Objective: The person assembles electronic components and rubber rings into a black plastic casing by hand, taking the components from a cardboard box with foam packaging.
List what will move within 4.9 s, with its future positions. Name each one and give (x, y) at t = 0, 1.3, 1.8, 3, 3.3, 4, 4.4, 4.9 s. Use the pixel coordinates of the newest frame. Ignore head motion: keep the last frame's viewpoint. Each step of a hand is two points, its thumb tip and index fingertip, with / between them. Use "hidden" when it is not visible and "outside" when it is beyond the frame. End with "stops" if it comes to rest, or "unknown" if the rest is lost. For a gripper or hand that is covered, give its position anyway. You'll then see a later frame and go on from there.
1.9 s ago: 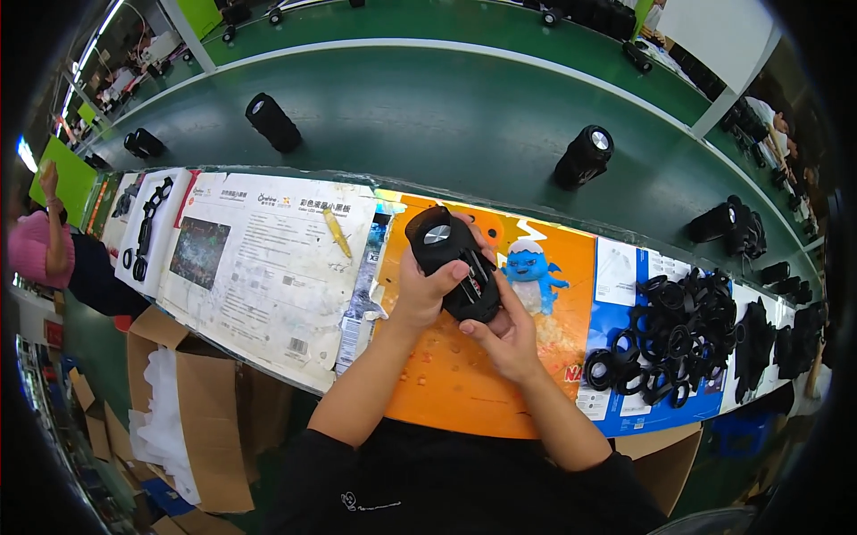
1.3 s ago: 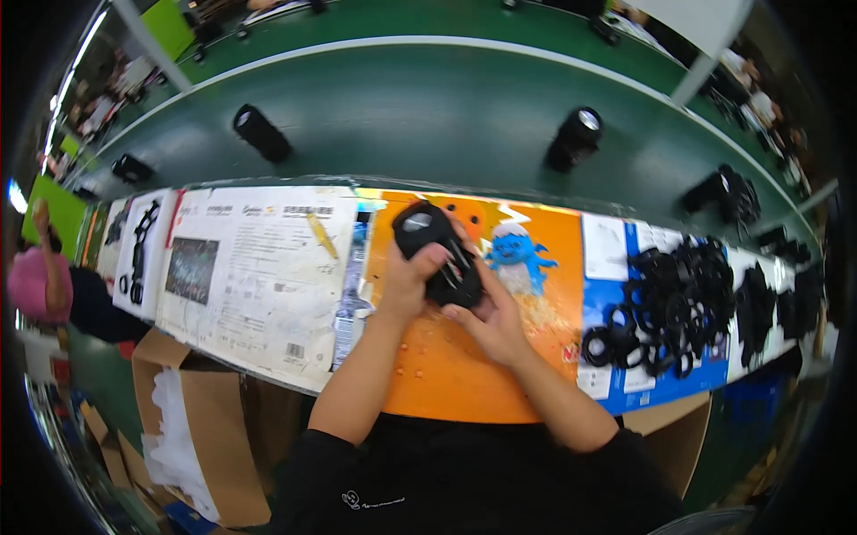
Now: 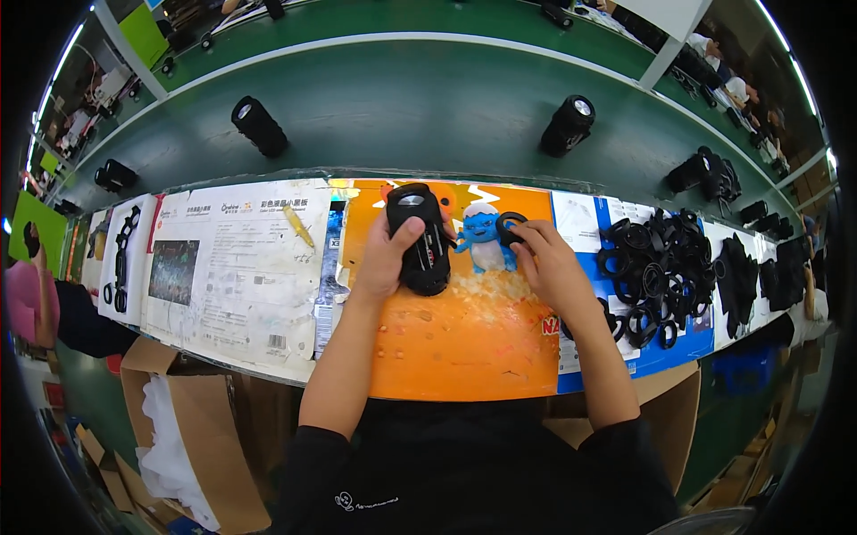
black cylindrical speaker: (418, 238) (443, 249) (438, 250) (410, 231) (424, 192) (410, 214) (413, 217) (402, 224)
black rubber ring: (512, 229) (454, 212) (447, 220) hidden hidden hidden hidden hidden
left hand: (420, 219)/(429, 197) (476, 255)/(465, 206) (477, 259)/(462, 210) (352, 196)/(416, 193) (360, 188)/(394, 175) (405, 201)/(393, 181) (426, 220)/(398, 187) (413, 241)/(407, 185)
right hand: (517, 248)/(517, 232) (487, 233)/(443, 206) (476, 239)/(441, 224) (445, 223)/(427, 217) (453, 181)/(455, 173) (407, 250)/(438, 196) (417, 252)/(444, 203) (408, 266)/(443, 210)

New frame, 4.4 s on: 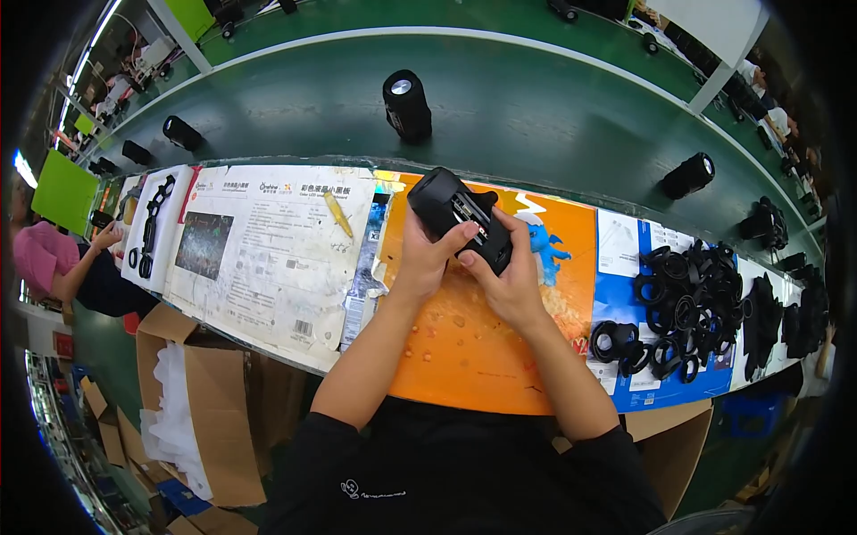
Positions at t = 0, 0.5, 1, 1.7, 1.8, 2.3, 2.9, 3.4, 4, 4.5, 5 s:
black cylindrical speaker: (461, 221) (447, 229) (443, 230) (472, 234) (474, 231) (528, 171) (596, 139) stops
black cylindrical speaker: (407, 107) (407, 107) (407, 107) (407, 107) (407, 107) (407, 107) (407, 107) (483, 125) (452, 250) (453, 232) (438, 237)
left hand: (474, 225)/(448, 187) (460, 246)/(458, 187) (428, 211)/(440, 171) (463, 221)/(459, 193) (461, 220)/(456, 196) (464, 211)/(453, 178) (481, 240)/(474, 221) (480, 220)/(471, 202) (390, 192)/(464, 184) (425, 218)/(445, 182) (420, 212)/(424, 173)
right hand: (460, 256)/(492, 209) (449, 269)/(491, 217) (509, 219)/(490, 206) (517, 220)/(514, 209) (514, 220)/(516, 205) (539, 162)/(556, 135) (518, 114)/(523, 76) (501, 121)/(517, 85) (478, 246)/(508, 195) (462, 286)/(482, 228) (448, 293)/(481, 224)

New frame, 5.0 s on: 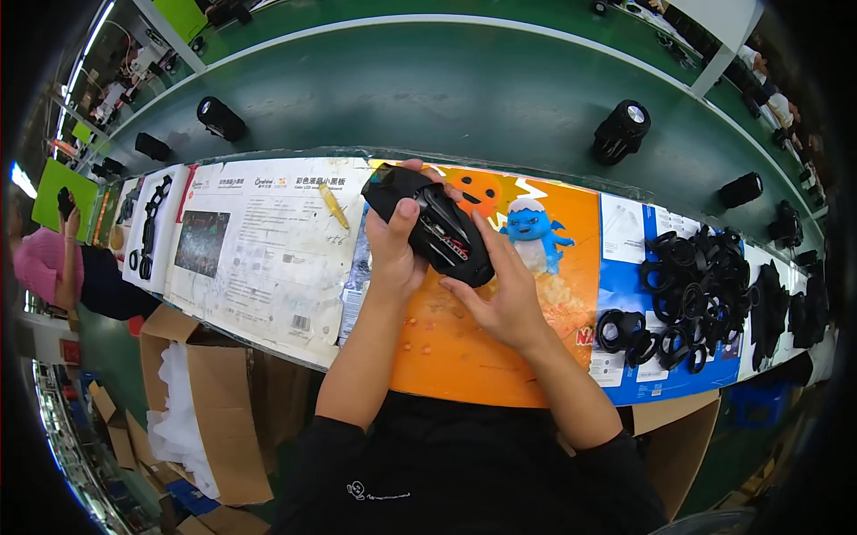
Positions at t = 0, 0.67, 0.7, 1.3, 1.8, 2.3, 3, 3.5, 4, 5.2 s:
black cylindrical speaker: (428, 226) (440, 227) (440, 228) (472, 235) (511, 249) (483, 250) (480, 261) (468, 263) (474, 259) (493, 288)
black rubber ring: hidden hidden hidden hidden hidden (581, 262) (517, 202) (505, 221) (508, 227) (514, 253)
left hand: (412, 201)/(417, 161) (434, 240)/(455, 180) (436, 241)/(455, 180) (418, 231)/(442, 180) (479, 234)/(486, 202) (464, 212)/(487, 198) (510, 254)/(504, 214) (518, 261)/(511, 211) (517, 265)/(514, 210) (532, 290)/(520, 221)
right hand: (446, 284)/(478, 211) (452, 289)/(484, 217) (452, 289)/(484, 216) (438, 292)/(475, 214) (600, 305)/(595, 280) (596, 261)/(606, 251) (536, 199)/(530, 201) (531, 236)/(519, 223) (551, 248)/(493, 234) (524, 196)/(492, 214)

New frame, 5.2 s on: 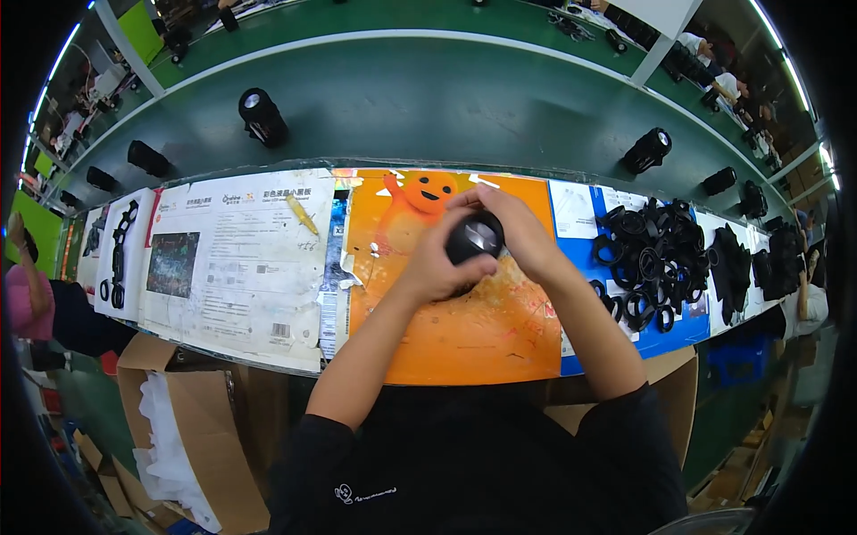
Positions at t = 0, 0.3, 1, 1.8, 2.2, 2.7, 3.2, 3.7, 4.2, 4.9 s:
black cylindrical speaker: (469, 250) (406, 218) (506, 108) (550, 87) stops
black cylindrical speaker: (262, 118) (262, 118) (262, 118) (406, 146) (436, 185) (427, 187) (434, 190) (436, 189) (457, 197) (474, 204)
left hand: (499, 267)/(481, 208) (351, 184)/(419, 182) (408, 179)/(403, 167) (386, 138)/(373, 144) (421, 193)/(419, 163) (411, 193)/(391, 153) (414, 217)/(424, 174) (424, 220)/(430, 183) (433, 216)/(432, 187) (401, 199)/(450, 199)
right hand: (483, 184)/(455, 204) (460, 236)/(434, 234) (501, 111)/(509, 79) (448, 239)/(458, 177) (440, 262)/(451, 215) (426, 271)/(448, 206) (431, 280)/(447, 221) (433, 278)/(455, 214) (436, 277)/(453, 212) (615, 254)/(607, 238)

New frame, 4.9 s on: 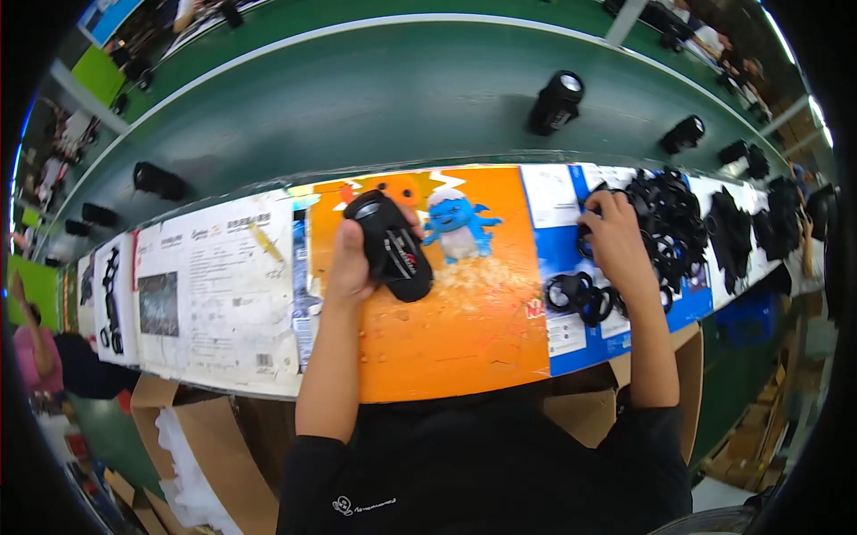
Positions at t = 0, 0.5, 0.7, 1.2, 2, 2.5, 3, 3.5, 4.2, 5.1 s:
black cylindrical speaker: (388, 245) (384, 250) (384, 248) (405, 259) (405, 261) (403, 268) (427, 270) (373, 249) (476, 91) (537, 89)
black cylindrical speaker: (158, 181) (158, 181) (158, 181) (158, 181) (158, 181) (158, 181) (158, 181) (158, 181) (158, 181) (362, 182)
black rubber ring: hidden (476, 237) (482, 238) (421, 201) (412, 226) (414, 240) hidden hidden hidden hidden
left hand: (340, 226)/(400, 209) (380, 235)/(397, 198) (373, 225)/(397, 194) (429, 263)/(424, 217) (439, 268)/(428, 208) (448, 273)/(435, 225) (464, 284)/(444, 247) (325, 218)/(382, 203) (300, 165)/(263, 153) (321, 155)/(301, 151)
right hand: (596, 236)/(586, 220) (497, 251)/(494, 231) (492, 266)/(490, 247) (439, 192)/(434, 194) (446, 246)/(406, 230) (423, 223)/(394, 202) (404, 214)/(417, 227) (422, 230)/(407, 225) (483, 81)/(484, 45) (382, 257)/(400, 190)

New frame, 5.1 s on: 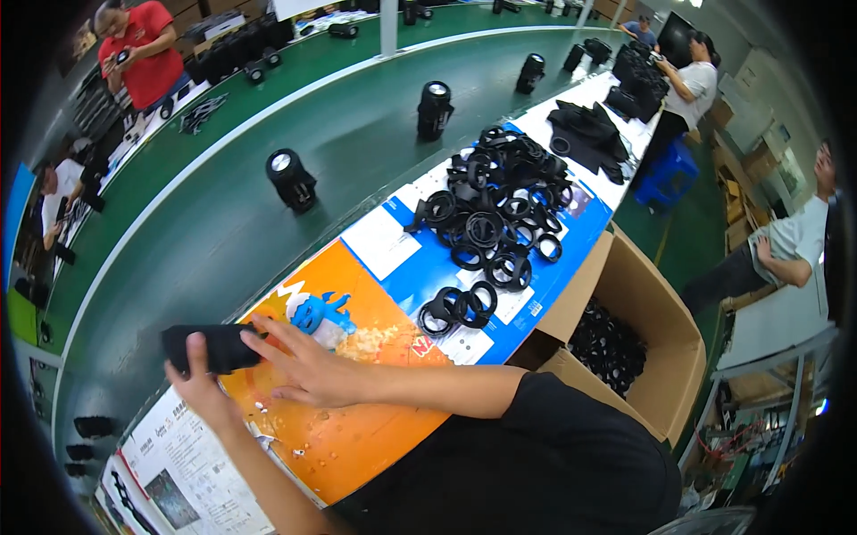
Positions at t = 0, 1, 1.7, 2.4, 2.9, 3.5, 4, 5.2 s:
black cylindrical speaker: (213, 349) (220, 398) (221, 401) (228, 400) (235, 388) (243, 380) (237, 390) (236, 403)
black rubber ring: hidden hidden hidden hidden hidden (444, 300) (348, 301) (245, 353)
left hand: (190, 333)/(179, 334) (207, 407)/(208, 343) (240, 397)/(220, 350) (259, 395)/(238, 346) (248, 383)/(241, 344) (263, 364)/(252, 340) (254, 365)/(251, 331) (283, 367)/(262, 329)
right hand: (275, 384)/(248, 331) (298, 410)/(276, 353) (303, 413)/(278, 351) (307, 414)/(280, 359) (300, 412)/(279, 359) (435, 310)/(449, 298) (357, 298)/(359, 294) (274, 351)/(238, 360)

